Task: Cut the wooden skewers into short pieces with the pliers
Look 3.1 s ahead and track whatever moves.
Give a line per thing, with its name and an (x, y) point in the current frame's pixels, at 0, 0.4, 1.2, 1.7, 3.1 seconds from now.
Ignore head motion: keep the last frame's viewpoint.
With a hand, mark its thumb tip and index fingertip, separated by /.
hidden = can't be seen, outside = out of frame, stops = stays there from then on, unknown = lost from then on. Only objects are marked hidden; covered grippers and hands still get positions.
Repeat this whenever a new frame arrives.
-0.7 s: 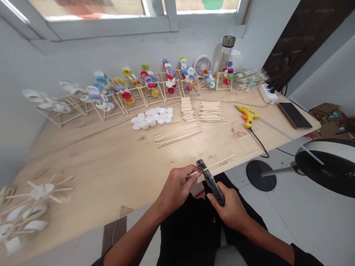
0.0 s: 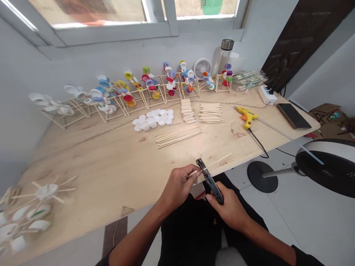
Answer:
wooden skewer: (213, 164) (211, 161) (210, 161) (211, 162) (224, 140)
short wooden stick piece: (192, 174) (195, 174) (189, 170) (192, 171) (187, 167)
left hand: (199, 173)/(201, 179) (196, 173)/(201, 174) (197, 170)/(196, 180) (195, 171)/(197, 176) (192, 168)/(192, 174)

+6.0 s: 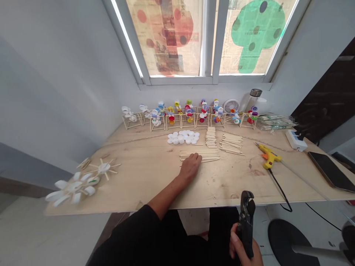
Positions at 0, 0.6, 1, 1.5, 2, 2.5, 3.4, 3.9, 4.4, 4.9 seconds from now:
black cutting pliers: hidden (245, 223) (241, 220) (246, 215) (215, 169) (219, 164) (228, 161) (230, 161) (228, 163) (233, 184)
wooden skewer: hidden (183, 152) (165, 152) (176, 155) (209, 177) (212, 178) (216, 178) (215, 179) (217, 178) (199, 175)
left hand: (199, 162)/(200, 164) (183, 156)/(186, 153) (171, 160)/(172, 157) (181, 165)/(183, 166) (209, 186)/(211, 176) (213, 186)/(216, 175) (214, 184)/(214, 194) (213, 185)/(213, 194) (213, 185)/(214, 196) (200, 177)/(200, 187)

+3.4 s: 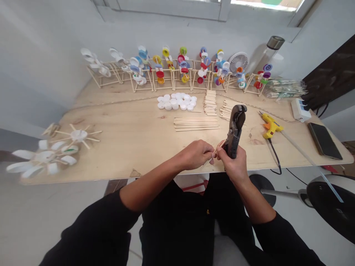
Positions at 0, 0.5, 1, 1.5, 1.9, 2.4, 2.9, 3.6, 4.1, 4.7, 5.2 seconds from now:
black cutting pliers: (235, 131) (237, 131) (234, 134) (236, 155) (224, 163) stops
wooden skewer: (219, 149) (217, 150) (219, 148) (200, 145) (221, 136) (230, 141) (232, 142) (232, 143) stops
left hand: (216, 155)/(215, 164) (215, 156)/(214, 164) (215, 156)/(215, 166) (202, 149)/(201, 158) (202, 152)/(198, 162) (208, 151)/(200, 158) (208, 150)/(203, 158) (207, 149)/(204, 157) (206, 149)/(204, 157) (208, 149)/(204, 157) (211, 148)/(206, 153)
right hand: (218, 148)/(219, 153) (219, 148)/(219, 152) (218, 150)/(219, 152) (226, 171)/(225, 166) (217, 179)/(216, 174) (217, 177)/(216, 173) (217, 175)/(216, 174) (217, 174)/(217, 175) (217, 174)/(217, 176) stops

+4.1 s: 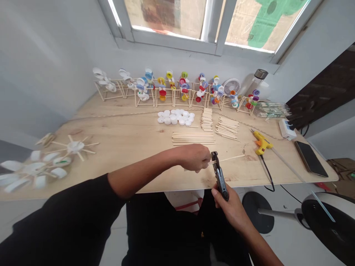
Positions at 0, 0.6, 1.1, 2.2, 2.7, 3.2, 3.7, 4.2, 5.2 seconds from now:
black cutting pliers: (220, 176) (220, 176) (220, 177) (216, 180) (218, 183) (219, 186) (217, 183) stops
wooden skewer: (226, 159) (225, 160) (227, 161) (229, 164) (231, 166) (231, 169) (229, 167) (229, 166) (227, 165)
left hand: (203, 164)/(200, 172) (204, 165)/(201, 172) (207, 164)/(203, 169) (208, 169)/(211, 167) (211, 172)/(214, 169) (213, 172)/(207, 182) (208, 171)/(212, 172) (211, 171)/(213, 170) (210, 171)/(210, 175)
right hand: (213, 190)/(213, 193) (212, 189)/(215, 196) (212, 188)/(214, 195) (210, 190)/(211, 197) (212, 195)/(214, 199) (213, 196)/(217, 202) (212, 194)/(215, 200) stops

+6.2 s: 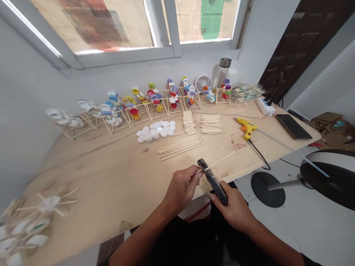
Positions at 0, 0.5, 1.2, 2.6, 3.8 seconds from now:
left hand: (201, 174)/(201, 184) (201, 174)/(204, 173) (199, 173)/(202, 172) (198, 173)/(202, 169) (201, 169)/(200, 179)

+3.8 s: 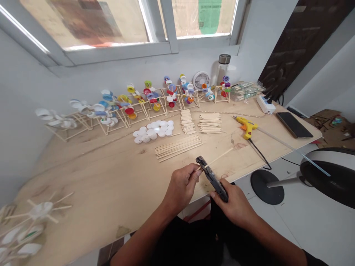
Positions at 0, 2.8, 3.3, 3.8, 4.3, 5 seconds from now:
black cutting pliers: (212, 179) (238, 178) (217, 169) (204, 144) (199, 141) (199, 149)
left hand: (201, 172)/(200, 182) (186, 145)/(186, 147) (176, 155)/(178, 156) (191, 166)/(195, 171) (194, 167)/(193, 176) (192, 172)/(192, 180)
right hand: (212, 193)/(215, 193) (230, 190)/(230, 198) (209, 186)/(210, 191) (195, 164)/(195, 158) (194, 161)/(195, 161) (194, 166)/(193, 161)

